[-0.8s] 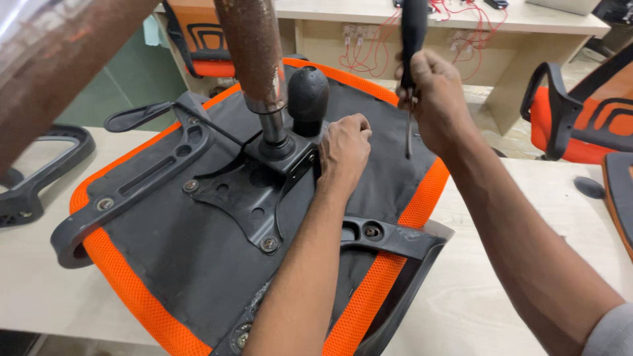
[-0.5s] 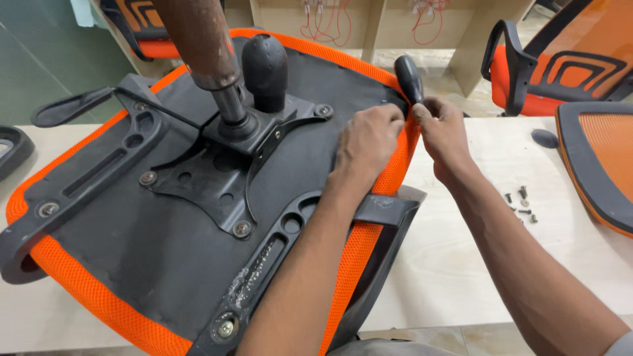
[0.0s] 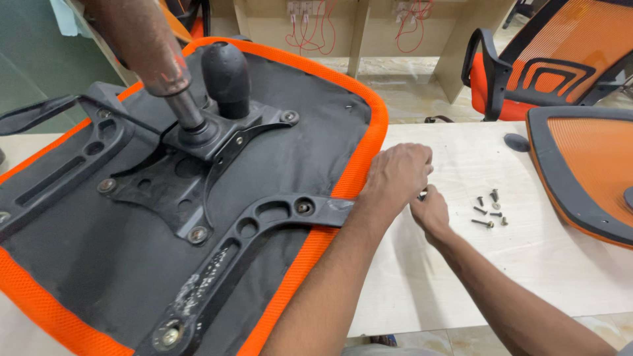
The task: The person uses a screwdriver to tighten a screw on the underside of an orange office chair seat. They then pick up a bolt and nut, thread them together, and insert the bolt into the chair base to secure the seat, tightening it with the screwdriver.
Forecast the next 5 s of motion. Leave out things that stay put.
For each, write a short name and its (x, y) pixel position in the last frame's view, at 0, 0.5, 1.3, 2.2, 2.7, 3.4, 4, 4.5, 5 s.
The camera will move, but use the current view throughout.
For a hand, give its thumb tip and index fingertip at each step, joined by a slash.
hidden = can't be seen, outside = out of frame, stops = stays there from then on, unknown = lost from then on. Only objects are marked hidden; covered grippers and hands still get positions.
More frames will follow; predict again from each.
black-handled screwdriver: (422, 195) (441, 206) (461, 206) (473, 210) (441, 239) stops
orange chair seat with armrests: (178, 188) (178, 188) (178, 188) (178, 188) (178, 188) (218, 175) (207, 164) (220, 149) (211, 157)
left hand: (428, 167)/(422, 166) (452, 228)/(431, 206) (458, 206)/(458, 199) (446, 199)/(441, 184) (359, 268)/(352, 273) (162, 311)/(188, 288) (218, 291)/(228, 269) (223, 275)/(234, 265) outside/(25, 243)
right hand: (411, 196)/(420, 193) (440, 224)/(445, 198) (479, 221)/(471, 201) (443, 205)/(438, 185) (355, 262)/(354, 246) outside/(239, 319) (282, 316)/(283, 279) (308, 295)/(307, 260) (306, 296)/(307, 261)

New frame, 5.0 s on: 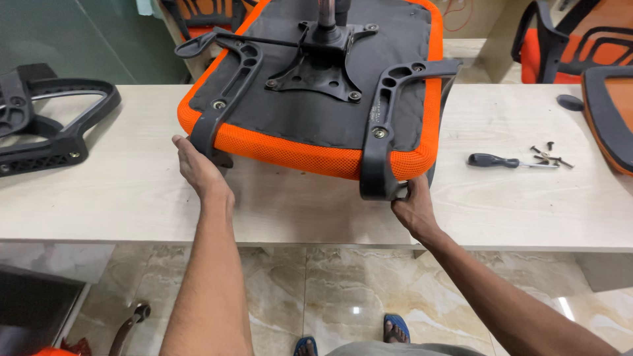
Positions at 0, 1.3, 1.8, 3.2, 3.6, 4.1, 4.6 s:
orange chair seat with armrests: (321, 84) (329, 96) (335, 101) (334, 100) (341, 98) (344, 96) (340, 100)
left hand: (176, 138)/(193, 137) (214, 186)/(243, 192) (255, 215)/(277, 221) (264, 159)/(257, 163) (299, 159)/(288, 168) (301, 142)/(301, 139) (308, 155)/(294, 155)
right hand: (392, 195)/(394, 167) (420, 182)/(429, 173) (434, 169)/(441, 158) (419, 129)/(434, 133) (442, 113)/(440, 118) (441, 121)/(438, 119) (442, 118)/(435, 118)

